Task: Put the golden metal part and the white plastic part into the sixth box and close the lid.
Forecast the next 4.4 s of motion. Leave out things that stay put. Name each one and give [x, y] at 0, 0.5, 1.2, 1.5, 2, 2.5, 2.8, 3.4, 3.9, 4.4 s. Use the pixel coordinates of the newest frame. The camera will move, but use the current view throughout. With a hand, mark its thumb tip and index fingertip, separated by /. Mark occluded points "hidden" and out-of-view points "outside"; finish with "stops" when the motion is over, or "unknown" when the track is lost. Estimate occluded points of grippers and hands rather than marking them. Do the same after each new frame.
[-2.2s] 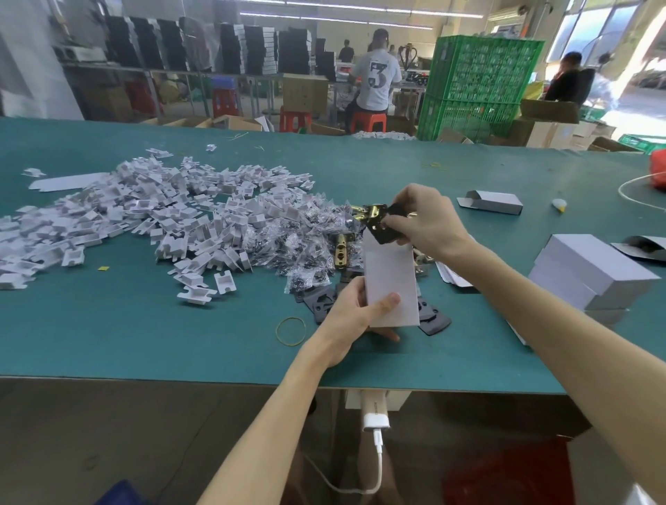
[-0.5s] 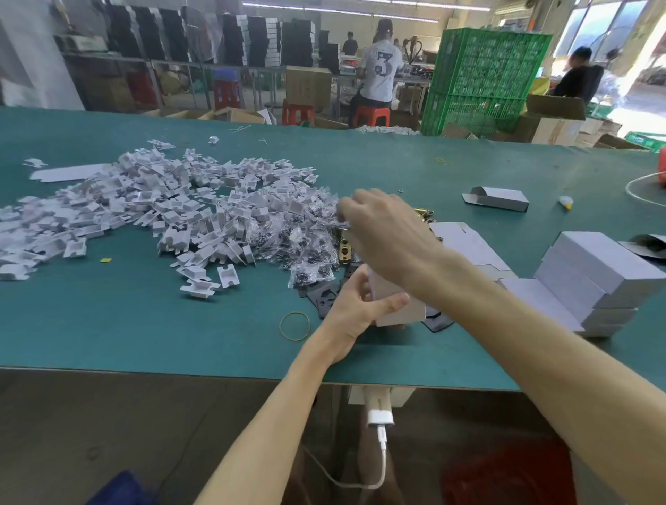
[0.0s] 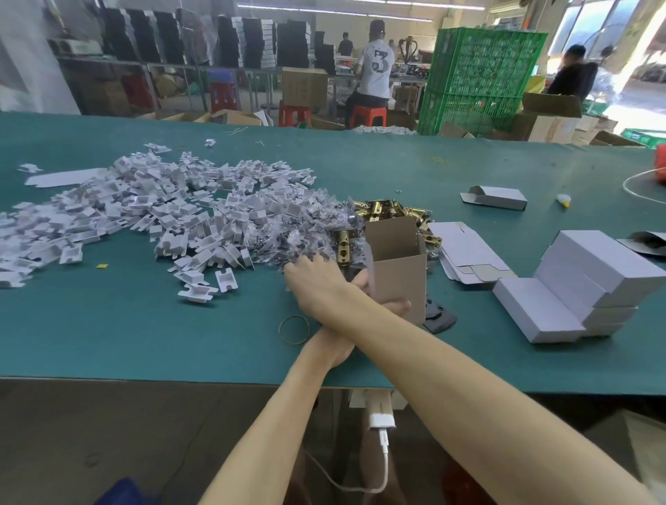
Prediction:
small white cardboard box: [394, 281] [392, 266] [394, 282] [396, 284] [396, 285] [394, 281] [398, 288] [403, 315] [410, 328] [416, 331]
small clear bag of screws: [303, 262] [296, 245] [393, 238] hidden hidden hidden hidden hidden hidden hidden
right hand: [306, 283]/[297, 269] [316, 242]/[302, 244] [405, 223]/[387, 226] [419, 226]/[392, 240] [414, 227]/[393, 230] [406, 251]/[416, 223] [416, 263]/[426, 237] [424, 289]/[421, 278] [422, 290]/[416, 287] [428, 286]/[418, 289]

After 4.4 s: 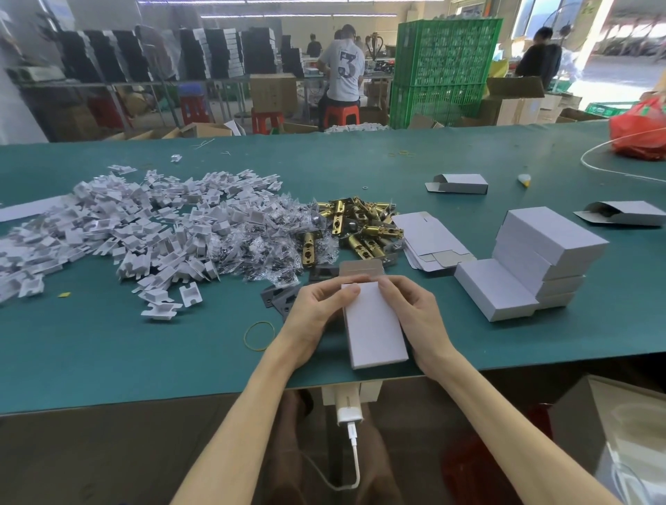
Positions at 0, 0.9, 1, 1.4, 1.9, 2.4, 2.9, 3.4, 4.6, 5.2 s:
small white cardboard box: [375, 323] [368, 286] [373, 289] [377, 296] [372, 293] [368, 287] [371, 287] [369, 286] [363, 288] [355, 291]
left hand: [358, 287]/[367, 278] [336, 273]/[330, 248] [342, 276]/[342, 260] [345, 273]/[344, 269] [342, 279]/[341, 264] [334, 275]/[344, 266] [329, 273]/[344, 265] [329, 272]/[339, 262] [324, 269]/[335, 265] [314, 267]/[330, 261]
right hand: [381, 278]/[373, 282] [385, 280]/[387, 273] [390, 277]/[393, 274] [396, 272]/[393, 275] [385, 275]/[388, 272] [390, 274]/[386, 264] [391, 274]/[382, 266] [389, 274]/[388, 260] [354, 311]/[383, 269] [351, 316]/[375, 271]

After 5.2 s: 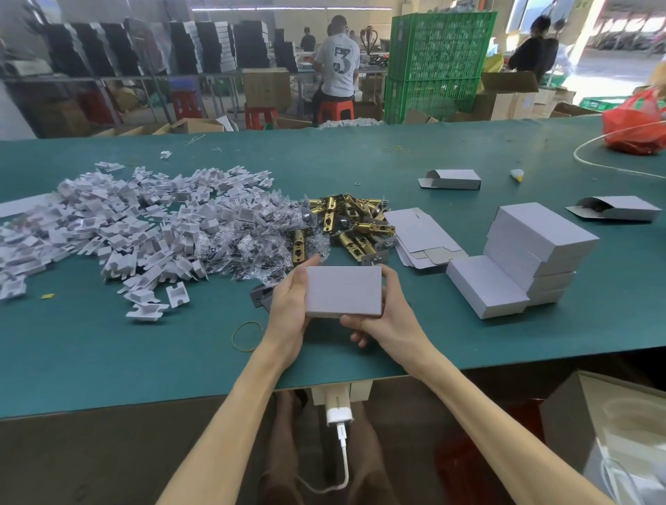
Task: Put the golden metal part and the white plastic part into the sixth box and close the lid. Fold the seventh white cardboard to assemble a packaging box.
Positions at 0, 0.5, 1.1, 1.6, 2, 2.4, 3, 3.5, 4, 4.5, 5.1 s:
small white cardboard box: [343, 291] [343, 291] [343, 290] [344, 293] [473, 260] [470, 272] [488, 271] stops
white cardboard box blank: [424, 235] [424, 235] [424, 235] [424, 235] [424, 235] [424, 235] [424, 235] [405, 230] [431, 209] [383, 212] [314, 279]
left hand: [303, 266]/[320, 260] [319, 267]/[317, 254] [317, 267]/[321, 259] [318, 268]/[337, 269] [323, 273]/[339, 270] [322, 275]/[339, 273] [323, 279]/[339, 276] [326, 277]/[341, 276] [324, 281]/[339, 279] [322, 276]/[339, 278] [300, 255]/[330, 255]
right hand: [341, 315]/[365, 269] [338, 317]/[366, 274] [334, 316]/[368, 267] [344, 312]/[338, 259] [459, 266]/[481, 248] [480, 277]/[463, 243] [395, 251]/[421, 228] [399, 246]/[423, 241] [462, 207]/[453, 211] [419, 198]/[417, 213] [350, 280]/[344, 279]

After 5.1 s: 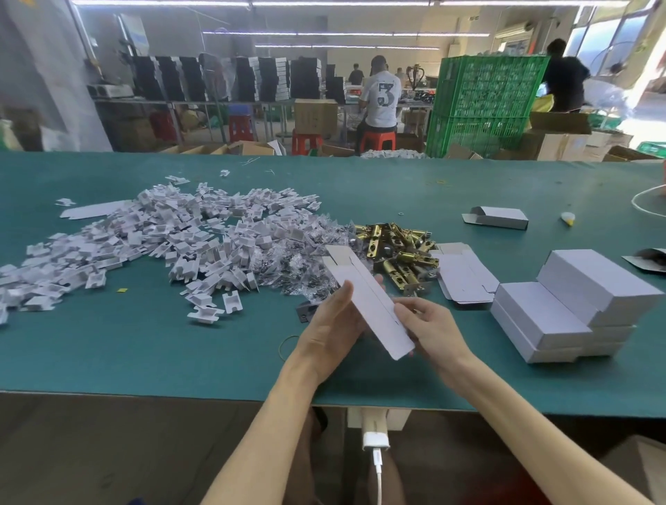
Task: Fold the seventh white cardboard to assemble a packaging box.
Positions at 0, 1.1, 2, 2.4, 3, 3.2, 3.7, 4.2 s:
white cardboard box blank: [368, 302] [370, 296] [360, 295] [362, 293] [371, 305] [376, 313] [385, 322] [386, 329]
left hand: [356, 278]/[378, 281] [342, 274]/[368, 274] [390, 316]/[390, 277] [390, 316]/[382, 276] [376, 304]/[371, 289] [378, 297]/[371, 290] [372, 296]/[369, 278] [377, 301]/[373, 282]
right hand: [395, 307]/[388, 305] [398, 322]/[394, 299] [399, 322]/[392, 300] [394, 325]/[390, 303] [405, 302]/[390, 293] [401, 308]/[391, 296] [402, 304]/[406, 279] [402, 307]/[408, 287]

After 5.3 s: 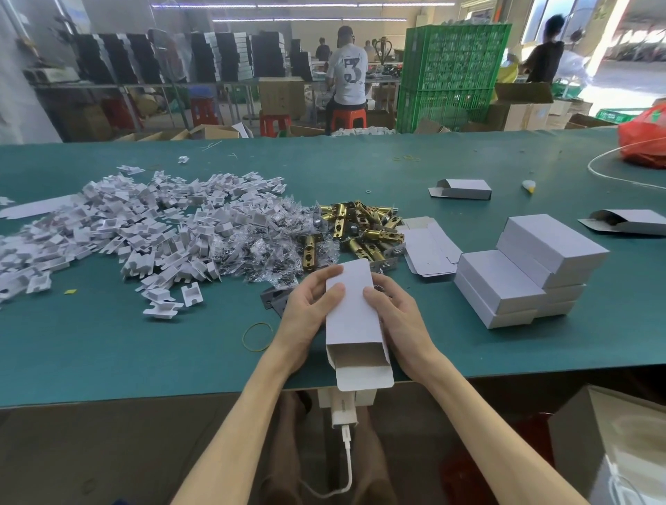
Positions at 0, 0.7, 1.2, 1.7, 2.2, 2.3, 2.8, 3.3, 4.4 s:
white cardboard box blank: [354, 317] [355, 321] [339, 287] [348, 271] [355, 283] [355, 297] [346, 282] [354, 288] [356, 283]
left hand: [344, 285]/[341, 269] [344, 284]/[340, 280] [309, 264]/[313, 264] [315, 276]/[315, 254] [315, 282]/[320, 266] [308, 273]/[322, 269] [302, 270]/[308, 261] [310, 269]/[309, 258] [307, 264]/[310, 247]
right hand: [364, 288]/[359, 275] [362, 288]/[365, 280] [387, 270]/[359, 281] [385, 275]/[381, 275] [376, 295]/[376, 281] [383, 292]/[376, 280] [411, 269]/[379, 271] [377, 283]/[369, 282] [381, 280]/[372, 276]

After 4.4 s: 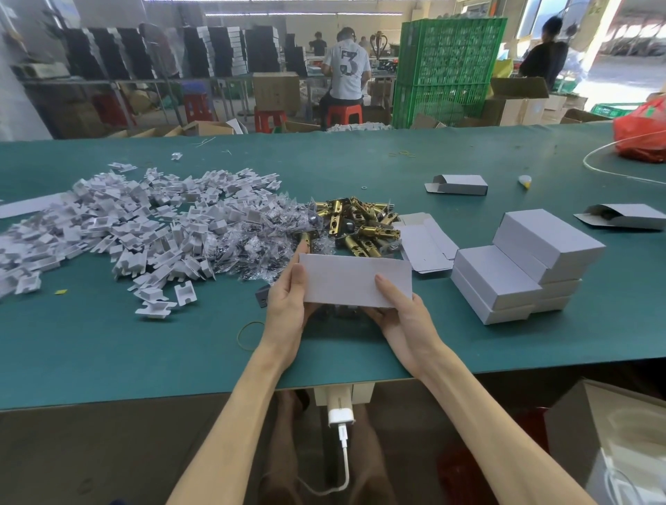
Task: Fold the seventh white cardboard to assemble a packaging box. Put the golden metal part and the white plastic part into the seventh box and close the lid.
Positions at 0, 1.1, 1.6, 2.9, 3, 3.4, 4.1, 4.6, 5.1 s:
white cardboard box blank: [352, 280] [344, 273] [352, 281] [304, 261] [303, 261] [304, 261] [325, 264] [339, 277] [342, 281]
golden metal latch: hidden hidden hidden [354, 248] [354, 248] [354, 248] [361, 234] [368, 221] [339, 220]
left hand: [302, 262]/[305, 244] [303, 268]/[305, 256] [315, 270]/[333, 271] [322, 275]/[312, 269] [320, 273]/[314, 268] [319, 272]/[316, 270] [339, 280]/[332, 272] [351, 295]/[337, 271] [353, 298]/[343, 272]
right hand: [377, 277]/[368, 273] [390, 267]/[365, 270] [345, 298]/[364, 270] [350, 285]/[350, 273] [346, 272]/[352, 259] [350, 259]/[364, 244] [356, 243]/[357, 243] [377, 187]/[373, 194] [344, 185]/[332, 183]

